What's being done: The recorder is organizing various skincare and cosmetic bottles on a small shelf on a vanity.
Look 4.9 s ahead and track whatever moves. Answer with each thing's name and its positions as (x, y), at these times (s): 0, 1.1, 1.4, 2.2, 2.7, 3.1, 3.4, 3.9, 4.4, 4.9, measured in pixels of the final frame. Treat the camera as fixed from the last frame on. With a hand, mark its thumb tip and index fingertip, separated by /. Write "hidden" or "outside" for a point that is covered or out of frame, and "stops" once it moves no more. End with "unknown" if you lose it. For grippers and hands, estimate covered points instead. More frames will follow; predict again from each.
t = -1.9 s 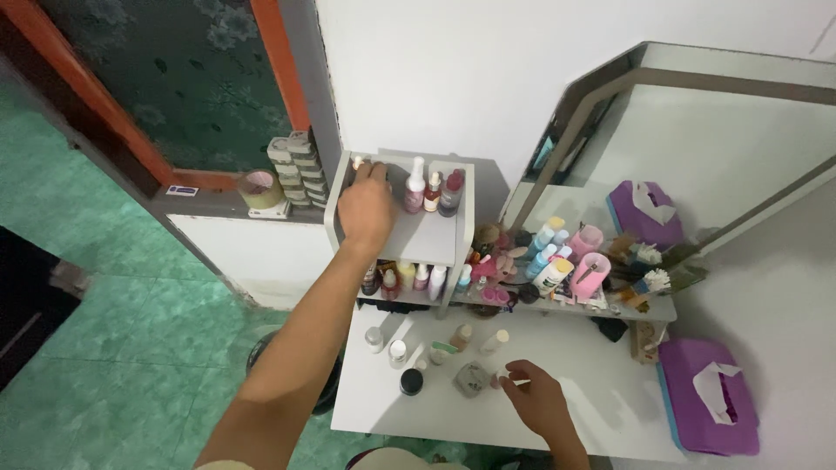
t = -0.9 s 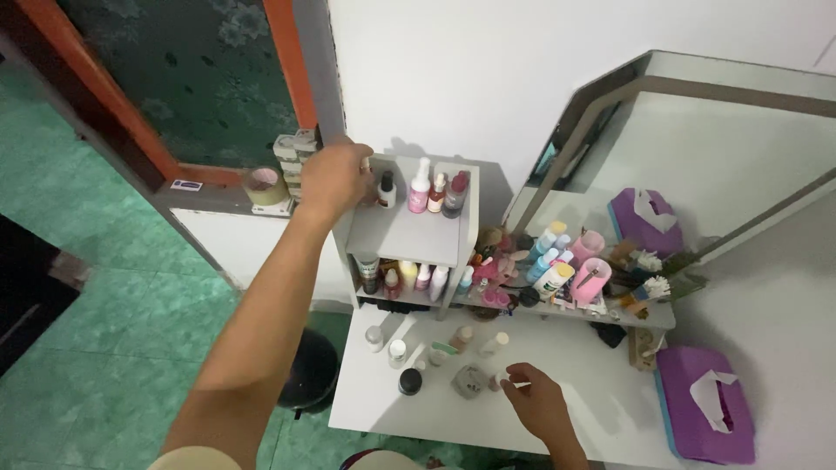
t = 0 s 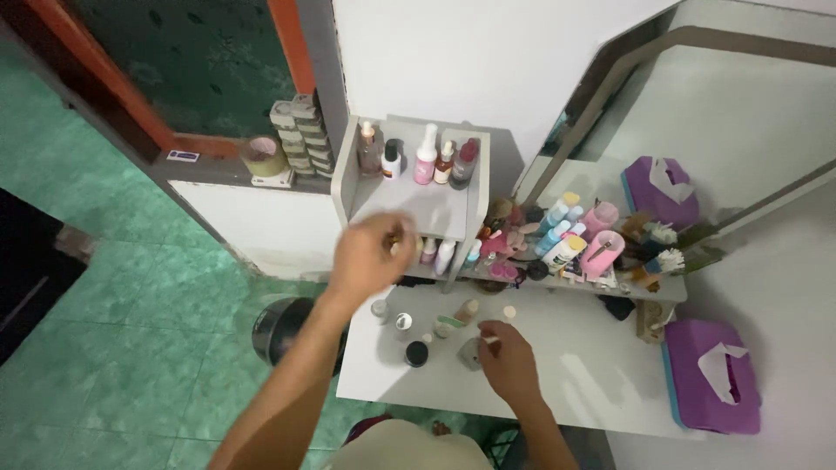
white tube with green end: (447, 326) (457, 253) (458, 196) (459, 178) (458, 182) (462, 180) (466, 180) (461, 179) stops
left hand: (410, 234)/(406, 223) (440, 284)/(440, 251) (448, 229)/(446, 199) (454, 218)/(449, 183) (454, 213)/(449, 184) (455, 212)/(453, 190) (455, 213)/(453, 191) (452, 210)/(450, 188) (451, 218)/(444, 187) (439, 220)/(437, 190)
right hand: (481, 341)/(482, 326) (478, 245)/(473, 228) (476, 184)/(475, 169) (473, 162)/(467, 146) (468, 165)/(475, 157) (469, 164)/(474, 144) (489, 148)/(490, 136) (481, 275)/(480, 272) (405, 371)/(412, 343) (410, 372)/(418, 345)

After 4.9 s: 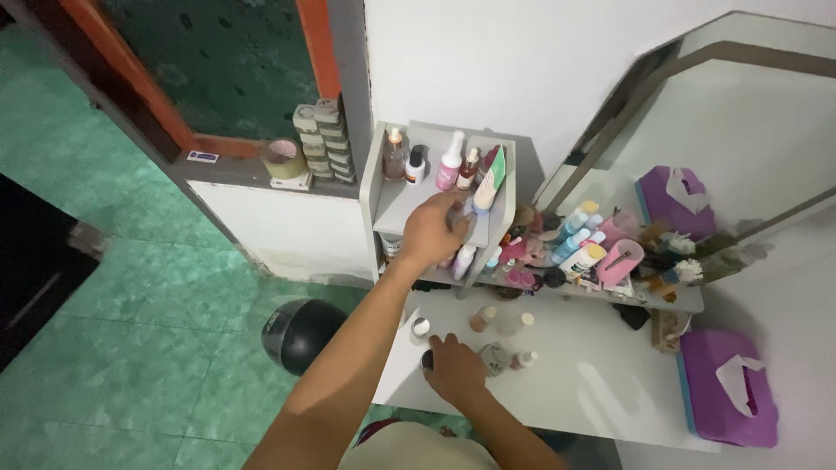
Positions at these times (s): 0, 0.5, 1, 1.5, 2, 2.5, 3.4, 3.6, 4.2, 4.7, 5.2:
small white bottle with black cap: (415, 166) (415, 166) (429, 175) (442, 185) (457, 196) hidden hidden (462, 191) stops
black deodorant bottle: (428, 360) (435, 366) (445, 335) (455, 342) (459, 346) (457, 347) (419, 168) (413, 156) stops
left hand: (465, 222)/(464, 193) (463, 219)/(468, 205) (443, 172)/(444, 149) (423, 156)/(429, 148) (459, 176)/(464, 158) (473, 184)/(484, 171) (394, 214)/(391, 180) (387, 213)/(387, 181) (388, 217)/(388, 190) (391, 217)/(390, 193) (399, 316)/(409, 292)
right hand: (429, 372)/(437, 345) (431, 372)/(446, 349) (462, 330)/(470, 312) (469, 339)/(476, 324) (472, 342)/(479, 330) (470, 343)/(478, 330) (413, 161)/(428, 136) (409, 156)/(422, 138) (416, 160)/(431, 136) (419, 165)/(424, 122) (423, 312)/(426, 285)

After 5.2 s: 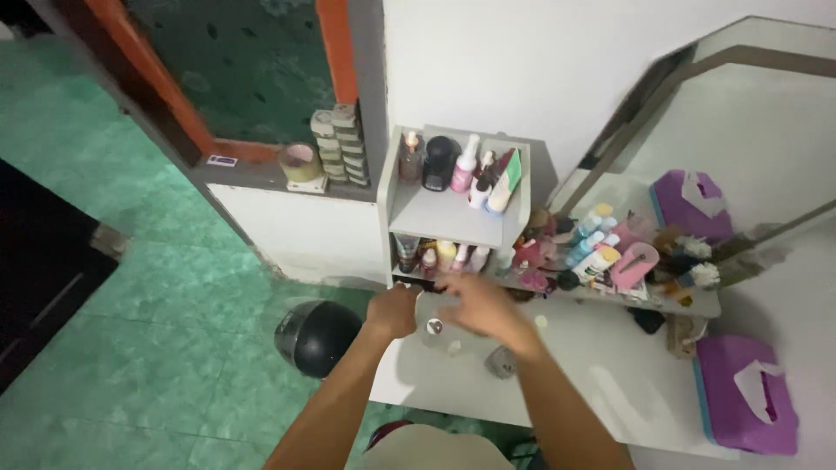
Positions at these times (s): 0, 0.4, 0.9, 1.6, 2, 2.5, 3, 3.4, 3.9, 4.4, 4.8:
clear bottle with silver cap: (434, 330) (423, 329) (420, 269) (409, 169) (403, 169) (401, 152) stops
white bottle with clear cap: (407, 314) (408, 314) (405, 312) (412, 273) (411, 227) (398, 184) stops
small cream bottle with clear cap: (453, 349) (453, 349) (453, 349) (453, 349) (453, 349) (453, 349) (453, 349) (447, 319) (438, 280) (428, 178) (420, 175)
left hand: (409, 318)/(418, 293) (407, 326)/(410, 304) (406, 325)/(403, 301) (420, 287)/(403, 254) (418, 239)/(407, 204) (403, 199)/(395, 164) (402, 198)/(387, 159) (404, 195)/(385, 157) (396, 201)/(385, 153) (402, 196)/(384, 146) (398, 197)/(382, 147)
right hand: (434, 312)/(436, 285) (432, 344)/(419, 325) (420, 277)/(429, 245) (403, 182)/(406, 141) (400, 178)/(394, 139) (465, 172)/(471, 145) (496, 266)/(494, 255) (444, 352)/(438, 327) (444, 286)/(452, 261) (421, 186)/(437, 159) (418, 186)/(436, 161)

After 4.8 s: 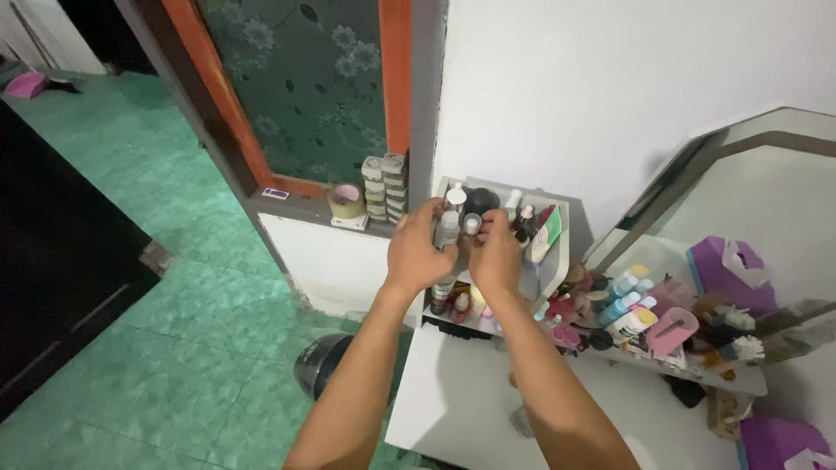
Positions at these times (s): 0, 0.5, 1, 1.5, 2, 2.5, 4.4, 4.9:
amber bottle with cream cap: (525, 379) (525, 379) (525, 379) (525, 379) (525, 379) (525, 385) (464, 245) (464, 245)
left hand: (449, 246)/(439, 199) (446, 246)/(437, 201) (453, 242)/(440, 204) (447, 245)/(438, 204) (446, 250)/(437, 208) (444, 251)/(438, 209) (178, 332)/(171, 334) unknown
right hand: (466, 237)/(486, 217) (484, 257)/(497, 235) (466, 252)/(479, 238) (477, 272)/(487, 251) (537, 403)/(544, 374) (528, 385)/(529, 366) (538, 365)/(546, 342) (521, 438)/(538, 397)

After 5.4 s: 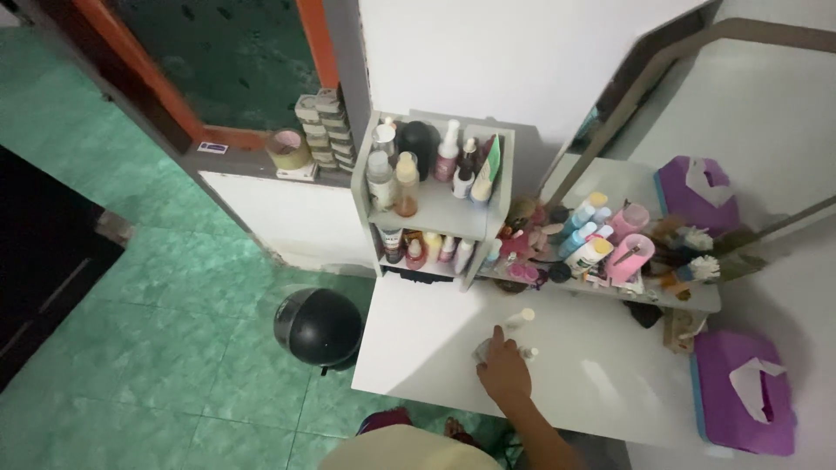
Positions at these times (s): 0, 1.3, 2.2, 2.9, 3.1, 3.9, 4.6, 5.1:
clear square box: (485, 351) (434, 205) (433, 196) stops
small pink bottle with white cap: (529, 354) (529, 354) (529, 354) (529, 354) (529, 354) (521, 363) (561, 353) (502, 272)
white bottle with orange print: (520, 319) (520, 319) (520, 319) (520, 319) (520, 319) (520, 319) (487, 328) (465, 334)
left hand: (84, 385)/(57, 394) (428, 245)/(427, 238) (436, 244)/(432, 223) (439, 245)/(431, 212) (446, 258)/(440, 233) (480, 315)/(487, 297) (511, 353)/(521, 342) (465, 343)/(474, 320)
right hand: (482, 369)/(498, 328) (437, 231)/(444, 174) (435, 219)/(436, 186) (438, 211)/(432, 179) (452, 231)/(451, 195) (511, 365)/(520, 349) (571, 349)/(582, 344) (514, 266)/(516, 247)

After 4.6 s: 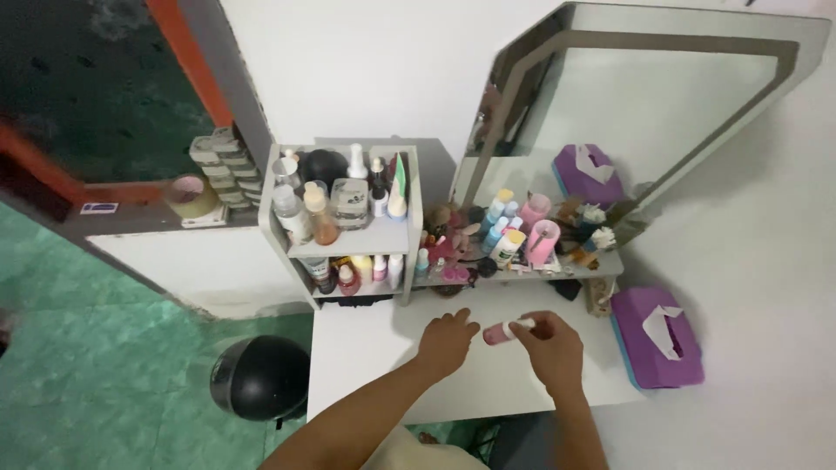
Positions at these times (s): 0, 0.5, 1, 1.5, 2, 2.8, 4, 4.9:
small pink bottle with white cap: (506, 332) (428, 265) (369, 216) (369, 213) (375, 216) (374, 214) (373, 217) (353, 240)
white bottle with orange print: (438, 330) (418, 336) (359, 319) (372, 293) (382, 292) (373, 297) (426, 263) (384, 201)
left hand: (464, 344)/(472, 332) (419, 344)/(422, 321) (360, 312)/(351, 294) (365, 282)/(361, 259) (378, 282)/(376, 259) (369, 288)/(367, 265) (401, 224)/(383, 187) (357, 232)/(347, 213)
right hand: (513, 326)/(522, 319) (440, 258)/(439, 241) (385, 203)/(383, 180) (388, 199)/(382, 171) (381, 200)/(389, 183) (382, 196)/(380, 178) (426, 261)/(431, 216) (380, 207)/(367, 172)

